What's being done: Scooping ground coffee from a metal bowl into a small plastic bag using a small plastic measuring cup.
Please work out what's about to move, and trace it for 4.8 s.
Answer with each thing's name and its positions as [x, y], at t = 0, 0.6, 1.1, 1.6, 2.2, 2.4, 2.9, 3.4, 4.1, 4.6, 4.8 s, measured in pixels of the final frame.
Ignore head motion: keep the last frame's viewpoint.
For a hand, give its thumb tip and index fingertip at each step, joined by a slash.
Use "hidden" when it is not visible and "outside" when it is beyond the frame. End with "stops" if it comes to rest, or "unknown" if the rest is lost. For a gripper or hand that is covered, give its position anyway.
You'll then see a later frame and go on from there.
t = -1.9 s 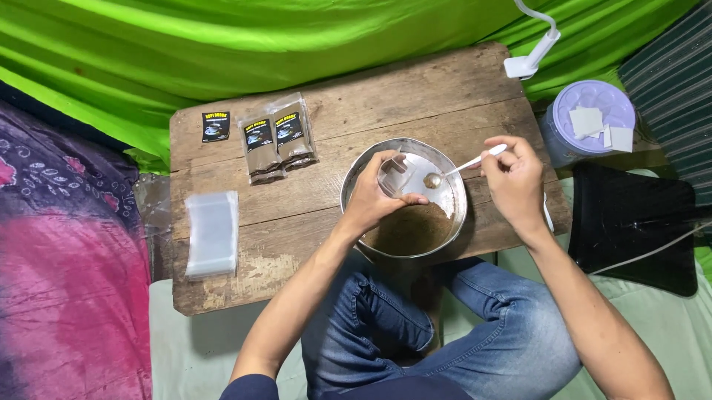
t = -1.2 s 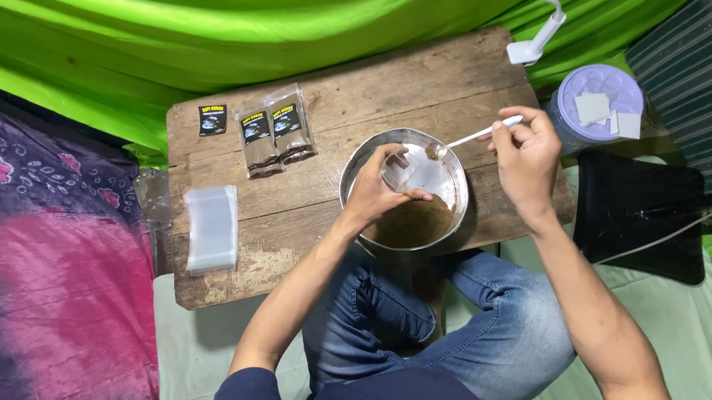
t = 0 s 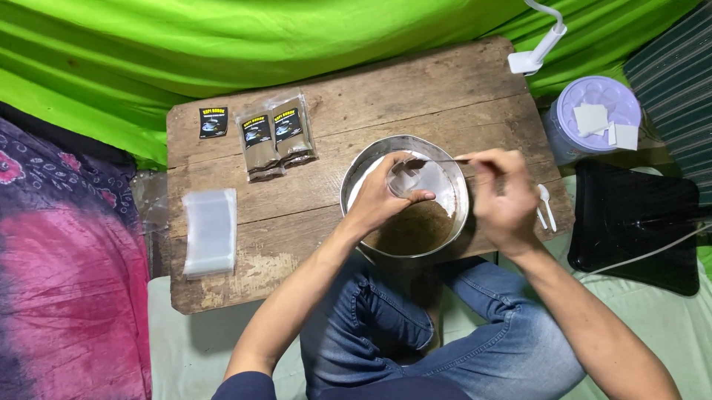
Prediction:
white plastic spoon: [443, 160] [433, 222] hidden hidden hidden hidden hidden hidden hidden hidden hidden
left hand: [436, 199]/[416, 158] [428, 193]/[407, 164] [427, 192]/[401, 154] [426, 193]/[400, 151] [425, 196]/[401, 151] [425, 198]/[402, 153] stops
right hand: [478, 160]/[476, 158] [439, 223]/[436, 223] [430, 232]/[423, 227] [439, 224]/[425, 210] [438, 223]/[421, 213] [441, 214]/[424, 201] [444, 216]/[426, 204] [438, 220]/[423, 210] [441, 208]/[422, 199] [440, 211]/[425, 207] [439, 208]/[427, 207]

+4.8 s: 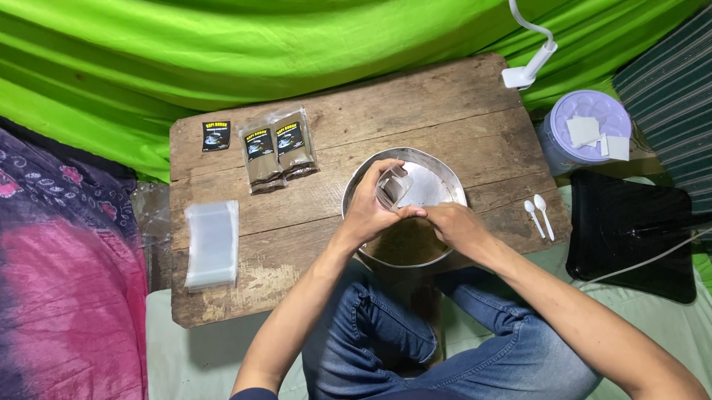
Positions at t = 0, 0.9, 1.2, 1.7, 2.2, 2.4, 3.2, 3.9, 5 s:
small clear plastic bag with coffee: [392, 189] [387, 185] [386, 185] [386, 184] [383, 182] [383, 181] [395, 179] [374, 183] [394, 192]
white plastic spoon: hidden hidden [415, 232] [418, 230] [441, 195] [467, 171] [448, 154] [457, 164] [421, 237]
left hand: [424, 214]/[401, 163] [421, 208]/[395, 159] [420, 208]/[394, 159] [420, 207]/[394, 159] [418, 202]/[391, 163] [418, 196]/[392, 164] [430, 203]/[401, 155] [402, 186]/[388, 168] [422, 213]/[397, 164]
right hand: [435, 216]/[424, 214] [427, 223]/[419, 219] [423, 224]/[416, 221] [429, 221]/[422, 220] [461, 185]/[456, 178] [488, 160]/[486, 154] [477, 141]/[476, 135] [480, 156]/[478, 151] [434, 232]/[426, 229]

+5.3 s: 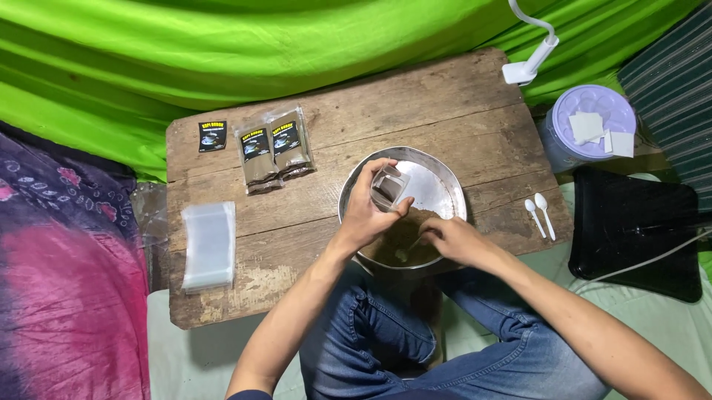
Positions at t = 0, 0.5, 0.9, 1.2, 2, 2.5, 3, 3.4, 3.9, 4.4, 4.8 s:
white plastic spoon: [414, 244] [412, 250] [417, 251] [414, 251] [414, 248] [419, 246] [408, 237] [408, 236] [403, 230] [407, 228] [417, 239]
left hand: [414, 201]/[394, 163] [415, 201]/[395, 163] [416, 204]/[396, 165] [417, 203]/[397, 165] [418, 209]/[397, 167] [416, 209]/[397, 173] [412, 198]/[394, 166] [406, 192]/[387, 156] [402, 190]/[386, 156] [408, 195]/[385, 157] [406, 198]/[387, 159]

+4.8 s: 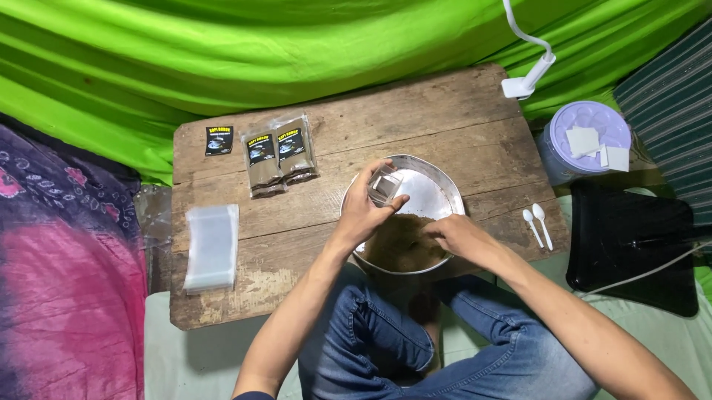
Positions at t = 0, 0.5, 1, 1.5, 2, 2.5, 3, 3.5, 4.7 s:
white plastic spoon: [417, 243] [414, 241] [412, 232] [414, 226] [419, 225] stops
left hand: [409, 201]/[391, 163] [406, 202]/[390, 163] [408, 204]/[391, 165] [411, 209]/[395, 167] [409, 209]/[394, 166] [410, 211]/[395, 169] [412, 213]/[398, 171] [412, 213]/[398, 170] [410, 203]/[400, 180]
right hand: [437, 242]/[423, 237] [436, 241]/[420, 237] [428, 241]/[416, 232] [428, 233]/[420, 231] [432, 225]/[423, 219] [429, 228]/[423, 220] [425, 232]/[420, 224] [426, 233]/[422, 224] [428, 233]/[416, 225]

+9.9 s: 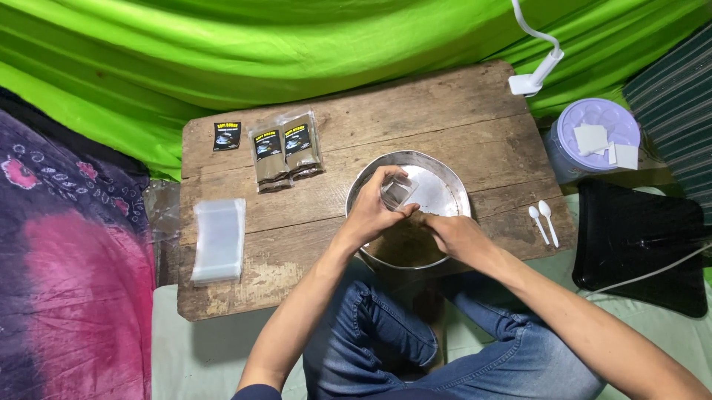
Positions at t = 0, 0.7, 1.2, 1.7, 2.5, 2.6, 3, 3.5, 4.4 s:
right hand: [432, 232]/[424, 223] [433, 234]/[426, 231] [444, 228]/[430, 221] [438, 227]/[426, 221] [433, 227]/[428, 224] [435, 234]/[432, 236] [432, 238]/[424, 239] [428, 243]/[422, 240] [436, 231]/[425, 225]

